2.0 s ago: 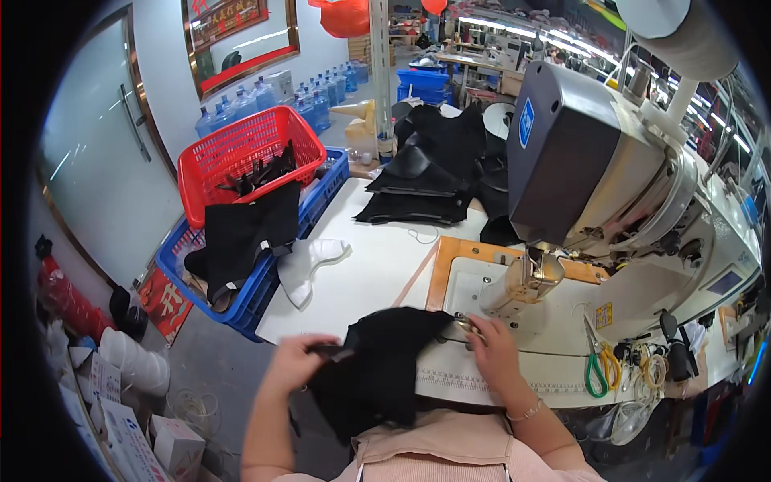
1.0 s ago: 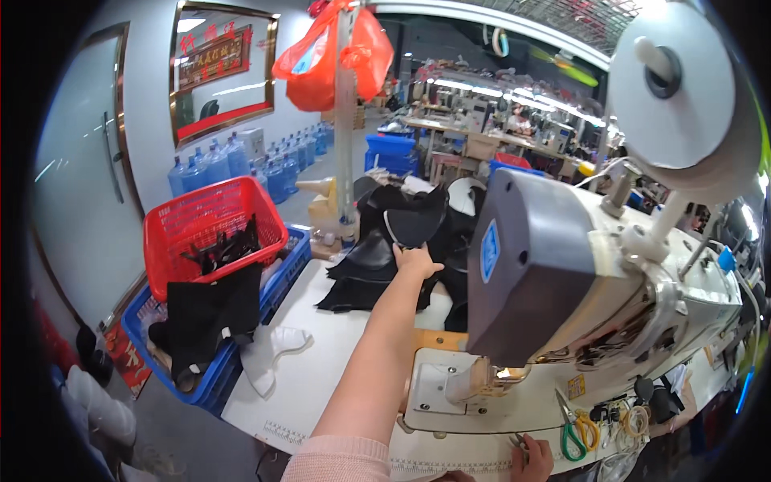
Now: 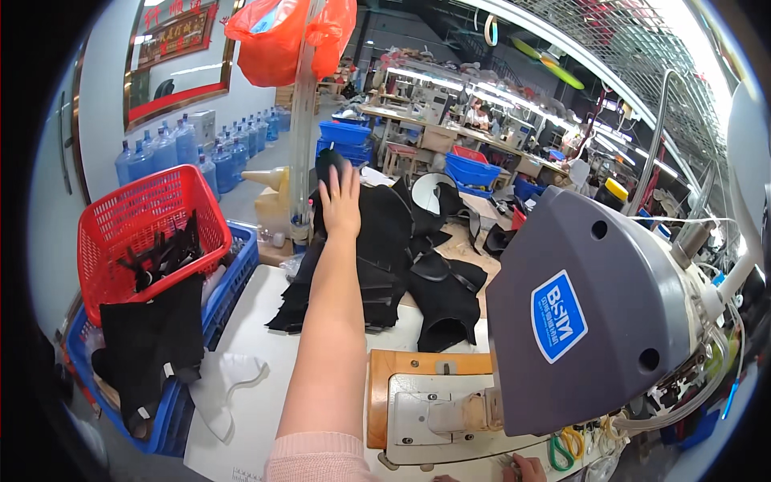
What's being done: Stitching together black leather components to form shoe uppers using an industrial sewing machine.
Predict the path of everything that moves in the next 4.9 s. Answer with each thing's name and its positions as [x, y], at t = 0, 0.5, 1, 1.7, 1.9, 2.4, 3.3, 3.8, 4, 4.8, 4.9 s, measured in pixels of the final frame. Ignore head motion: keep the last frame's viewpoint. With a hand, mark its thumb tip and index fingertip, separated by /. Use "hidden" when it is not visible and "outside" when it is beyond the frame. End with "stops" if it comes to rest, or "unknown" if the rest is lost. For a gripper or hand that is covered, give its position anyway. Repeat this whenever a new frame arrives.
black leather shoe upper: [378, 227] [371, 248] stops
black leather shoe upper: [147, 343] [147, 343] [146, 337] outside outside outside [429, 457] [417, 469] [368, 458] [323, 442] [326, 430]
small metal thread snips: [511, 464] [523, 448] [532, 442] stops
left hand: [349, 206]/[348, 180] [257, 311]/[247, 276] [137, 334]/[141, 321] [428, 444]/[426, 424] [440, 448]/[458, 430] [481, 454]/[472, 440] [495, 411]/[494, 376] [459, 447]/[463, 431] outside outside outside
right hand: [512, 465]/[516, 454] [522, 453]/[527, 439] [480, 463]/[482, 452] [457, 464]/[442, 446] [462, 464]/[452, 452] [477, 456]/[466, 450] [490, 417]/[474, 425] [475, 452]/[462, 445] outside/[444, 479] [408, 474]/[396, 466] [406, 474]/[395, 467]

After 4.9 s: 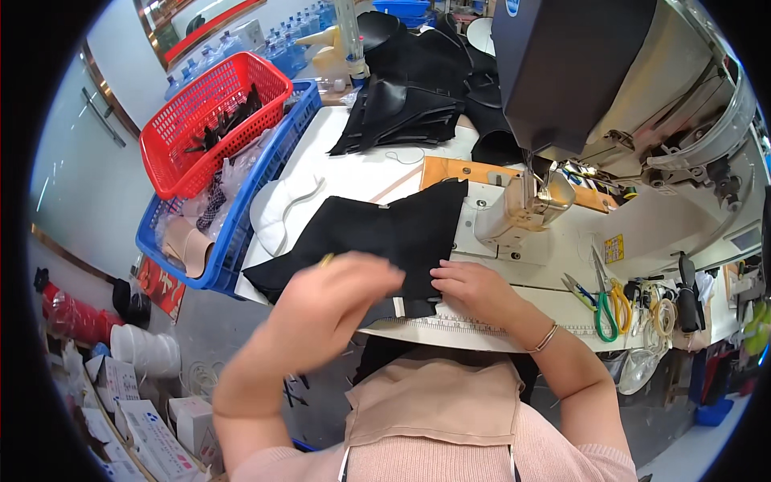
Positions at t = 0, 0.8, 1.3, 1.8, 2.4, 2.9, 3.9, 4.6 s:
black leather shoe upper: [373, 239] [359, 253] [360, 250] [363, 250] [362, 277] [441, 268] [457, 238] [459, 234]
left hand: [380, 301]/[396, 283] [397, 332]/[389, 309] [420, 312]/[424, 281] [422, 314]/[424, 287] [397, 336]/[407, 327] [506, 236]/[496, 231] [528, 210]/[536, 174] [532, 209]/[545, 162]
right hand: [447, 296]/[437, 285] [438, 306]/[425, 292] [433, 301]/[428, 293] [443, 315]/[432, 304] [429, 342]/[430, 329] [516, 252]/[506, 240] [536, 226]/[521, 222] [531, 235]/[521, 233]

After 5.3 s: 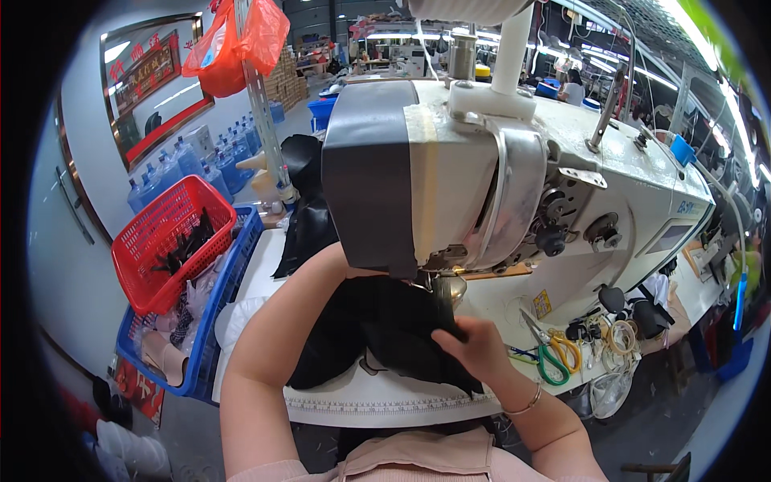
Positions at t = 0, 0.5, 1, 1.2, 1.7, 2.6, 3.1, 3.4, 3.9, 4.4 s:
black leather shoe upper: [376, 328] [372, 334] [369, 332] [371, 332] [368, 323] [369, 312] [353, 301] [342, 293] [332, 293] [328, 292]
left hand: [417, 266]/[427, 229] [408, 389]/[427, 374] [420, 392]/[436, 379] [419, 389]/[438, 376] [419, 374]/[434, 358] [413, 362]/[434, 352] [406, 339]/[425, 330] [401, 320]/[423, 312] [396, 305]/[422, 298] [394, 288]/[409, 283]
right hand: [435, 341]/[437, 338] [441, 391]/[425, 391] [436, 326]/[436, 333] [436, 327]/[432, 329] [441, 322]/[434, 321] [450, 358]/[438, 351] [443, 335]/[434, 333] [441, 319]/[431, 319] [444, 315]/[436, 320] [448, 300]/[447, 314]

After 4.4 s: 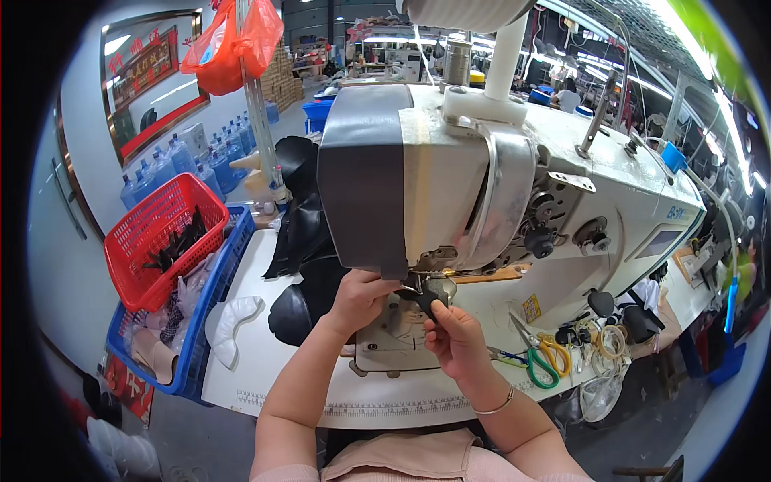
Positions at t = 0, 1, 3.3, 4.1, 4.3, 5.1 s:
black leather shoe upper: [319, 293] [307, 243] [294, 357] [298, 348] [304, 389] [308, 351]
left hand: [385, 290]/[400, 285] [275, 217]/[264, 207] [285, 385]/[232, 329] [290, 328]/[261, 268] [331, 369]/[344, 301] [280, 404]/[282, 394]
right hand: [438, 302]/[437, 316] [427, 356]/[419, 359] [359, 346]/[339, 341] [333, 358]/[325, 344] [348, 376]/[334, 360] [340, 378]/[322, 360]

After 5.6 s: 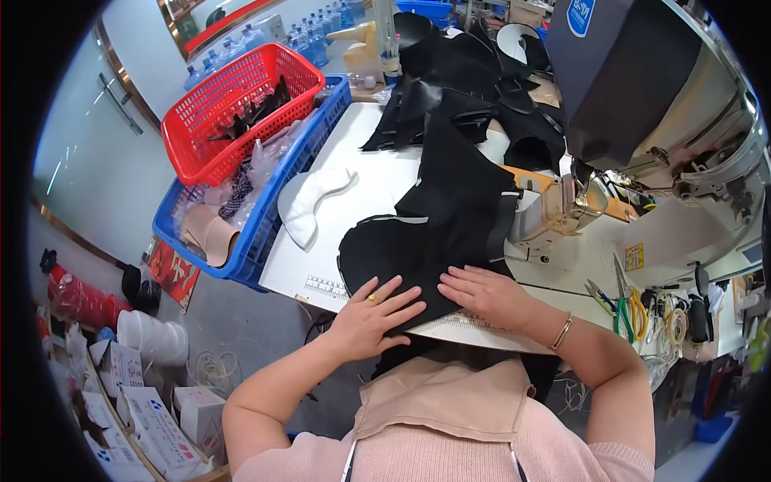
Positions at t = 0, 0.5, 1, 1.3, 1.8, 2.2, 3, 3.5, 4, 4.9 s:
black leather shoe upper: [434, 235] [438, 235] [435, 237] [443, 236] [441, 254] [506, 235] [499, 228] [496, 230] [521, 229] [504, 246]
left hand: [408, 344]/[425, 305] [401, 334]/[415, 319] [391, 328]/[415, 319] [394, 328]/[415, 321] [462, 192]/[450, 168] [560, 175]/[561, 158] [554, 158]/[557, 142] [550, 150]/[554, 135] [510, 150]/[513, 108] [533, 338]/[544, 305]
right hand: [466, 305]/[445, 286] [419, 360]/[411, 309] [461, 331]/[468, 283] [442, 330]/[445, 297] [503, 245]/[486, 247] [566, 237]/[549, 222] [554, 224]/[541, 216] [555, 225]/[543, 219] [549, 292]/[540, 295] [531, 335]/[527, 364]

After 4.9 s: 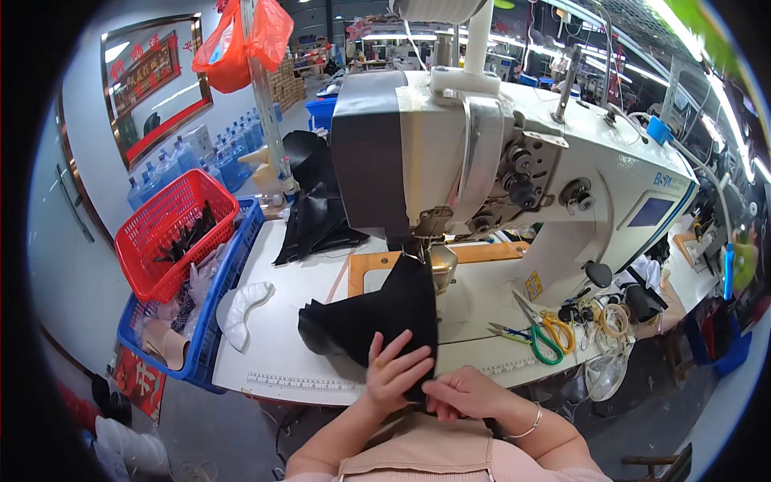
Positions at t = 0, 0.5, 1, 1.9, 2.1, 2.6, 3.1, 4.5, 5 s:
black leather shoe upper: [379, 319] [384, 319] [375, 310] [359, 285] [351, 279] [347, 277] [339, 272] [337, 261] [248, 132]
left hand: [429, 385]/[429, 357] [421, 381]/[438, 369] [409, 361]/[431, 345] [408, 316]/[430, 298] [409, 305]/[429, 287] [414, 302]/[427, 289] [411, 286]/[422, 277] [376, 224]/[379, 216] [284, 90]/[269, 78]
right hand: [426, 383]/[438, 408] [448, 284]/[438, 265] [449, 285]/[437, 265] [451, 281]/[439, 265] [450, 287]/[438, 265] [449, 286]/[438, 265] [451, 286]/[438, 266] [454, 381]/[449, 370] [454, 384]/[450, 372]

